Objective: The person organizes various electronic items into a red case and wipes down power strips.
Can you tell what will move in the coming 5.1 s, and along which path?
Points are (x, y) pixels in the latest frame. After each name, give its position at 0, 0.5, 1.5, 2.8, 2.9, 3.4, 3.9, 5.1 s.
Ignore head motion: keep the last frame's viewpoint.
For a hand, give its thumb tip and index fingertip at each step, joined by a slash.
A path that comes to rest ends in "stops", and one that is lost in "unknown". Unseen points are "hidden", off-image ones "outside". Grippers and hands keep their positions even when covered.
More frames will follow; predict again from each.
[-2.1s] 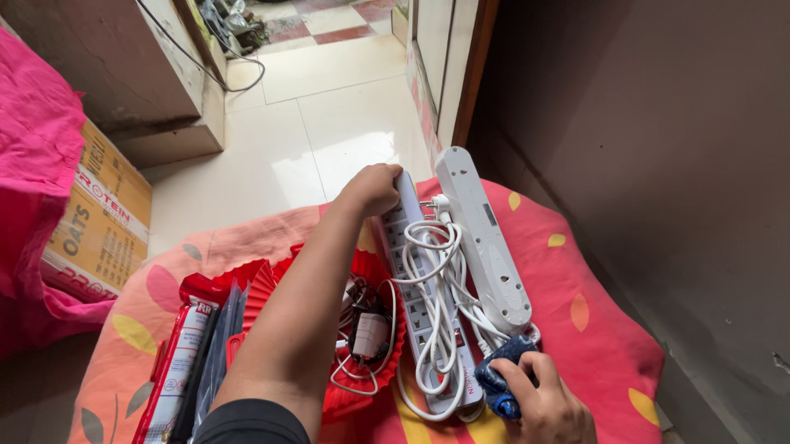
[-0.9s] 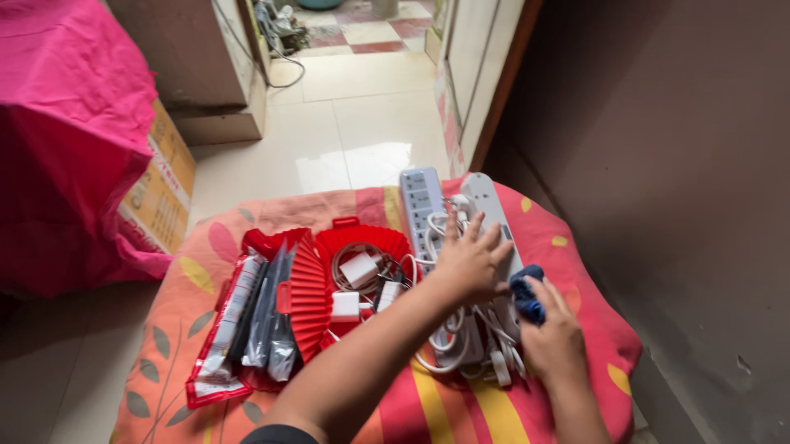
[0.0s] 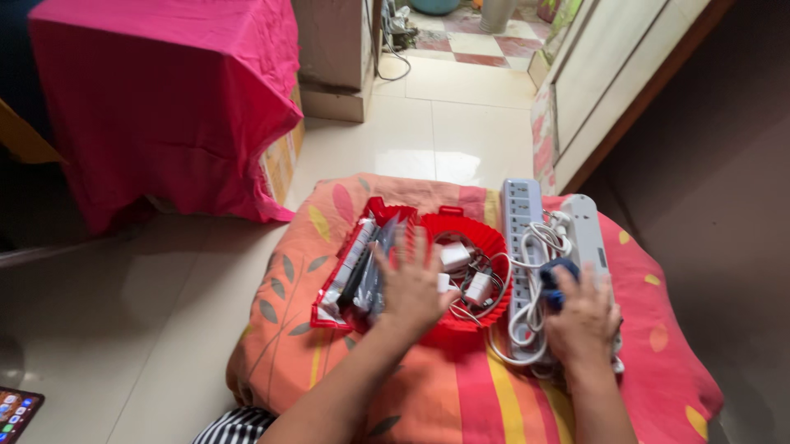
dark blue cloth: (558, 280) (549, 280) (454, 253) (444, 292) (425, 306) (394, 309) (523, 261) (413, 255)
left hand: (457, 295)/(436, 244) (414, 306)/(372, 244) (418, 309)/(409, 279) (355, 238)/(342, 228) (352, 251)/(333, 240) (320, 236)/(317, 246) (368, 251)/(374, 243) (407, 285)/(403, 278)
right hand: (547, 303)/(560, 268) (529, 292)/(547, 266) (457, 270)/(453, 246) (467, 262)/(456, 271) (430, 269)/(433, 267) (395, 274)/(405, 275) (559, 246)/(540, 233) (417, 254)/(425, 251)

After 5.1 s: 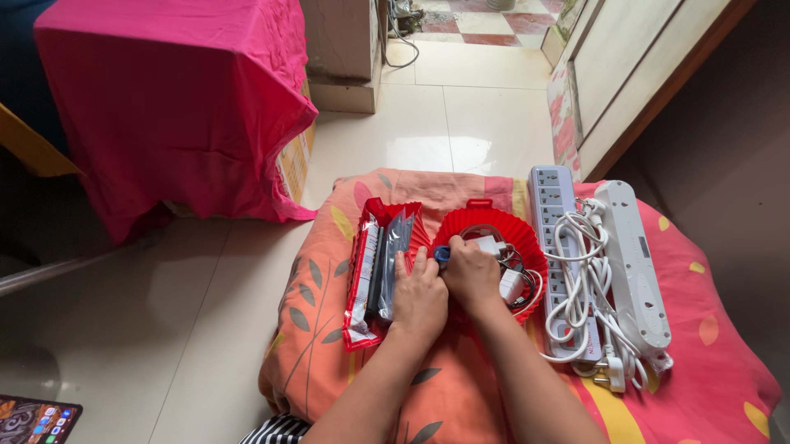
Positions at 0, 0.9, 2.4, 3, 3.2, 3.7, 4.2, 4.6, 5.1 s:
dark blue cloth: (443, 257) (490, 266) (489, 221) (499, 233) (505, 219) (491, 279) (518, 277) (503, 278) (490, 245)
left hand: (439, 289)/(434, 282) (460, 300)/(464, 281) (462, 306)/(456, 289) (463, 303)/(458, 292) (460, 306)/(453, 295) (461, 306)/(454, 294) (457, 303)/(451, 291) (454, 302)/(449, 290) (494, 251)/(464, 222)
right hand: (447, 256)/(456, 252) (502, 280)/(490, 263) (487, 245)/(490, 235) (513, 247)/(505, 231) (518, 247)/(510, 235) (517, 292)/(504, 279) (538, 304)/(528, 287) (509, 306)/(516, 288) (518, 244)/(498, 238)

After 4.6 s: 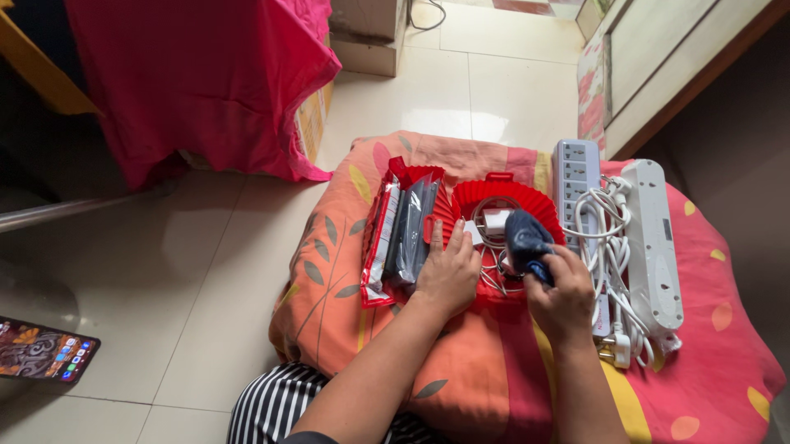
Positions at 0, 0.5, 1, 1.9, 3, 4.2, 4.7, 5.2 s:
dark blue cloth: (528, 245) (517, 212) (512, 222) (564, 217) (550, 206) (503, 182) (508, 189) (493, 199)
left hand: (474, 267)/(469, 256) (523, 216)/(495, 185) (518, 247)/(495, 202) (507, 235)/(505, 231) (456, 240)/(443, 229) (457, 241)/(454, 203) (448, 241)/(446, 198) (445, 231)/(447, 199)
right hand: (531, 273)/(540, 256) (547, 212)/(526, 206) (526, 223)/(523, 213) (553, 214)/(584, 202) (550, 220)/(559, 204) (509, 203)/(506, 186) (519, 195)/(513, 186) (496, 214)/(500, 201)

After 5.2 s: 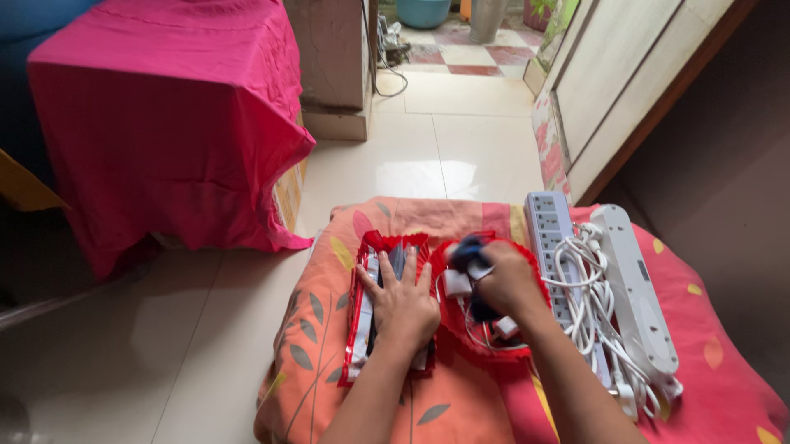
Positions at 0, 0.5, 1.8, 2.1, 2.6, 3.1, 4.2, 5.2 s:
dark blue cloth: (470, 259) (480, 353) (536, 289) (521, 246) (489, 245) (402, 264) (390, 336) (430, 341)
left hand: (427, 297)/(425, 263) (438, 303)/(426, 264) (432, 300)/(427, 264) (432, 302)/(428, 264) (433, 303)/(429, 265) (434, 339)/(407, 283) (365, 316)/(348, 303) (372, 316)/(361, 321)
right hand: (475, 274)/(476, 260) (496, 360)/(482, 343) (553, 302)/(548, 281) (540, 267)/(529, 248) (504, 247)/(501, 237) (425, 268)/(413, 244) (425, 347)/(405, 330) (452, 359)/(445, 341)

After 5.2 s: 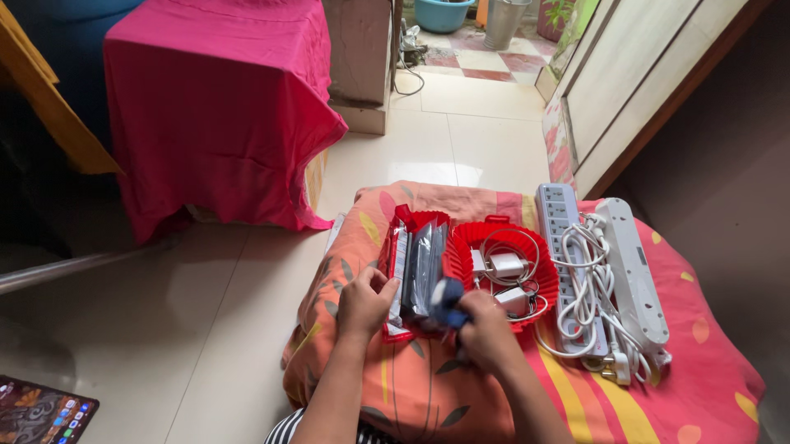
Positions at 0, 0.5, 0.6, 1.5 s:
dark blue cloth: (447, 305) (450, 344) (453, 288) (393, 312)
left hand: (396, 279)/(385, 285) (388, 279)/(388, 283) (393, 286)/(394, 285) (384, 291)/(375, 295)
right hand: (466, 321)/(460, 305) (465, 335)/(453, 323) (470, 305)/(459, 288) (406, 335)/(391, 318)

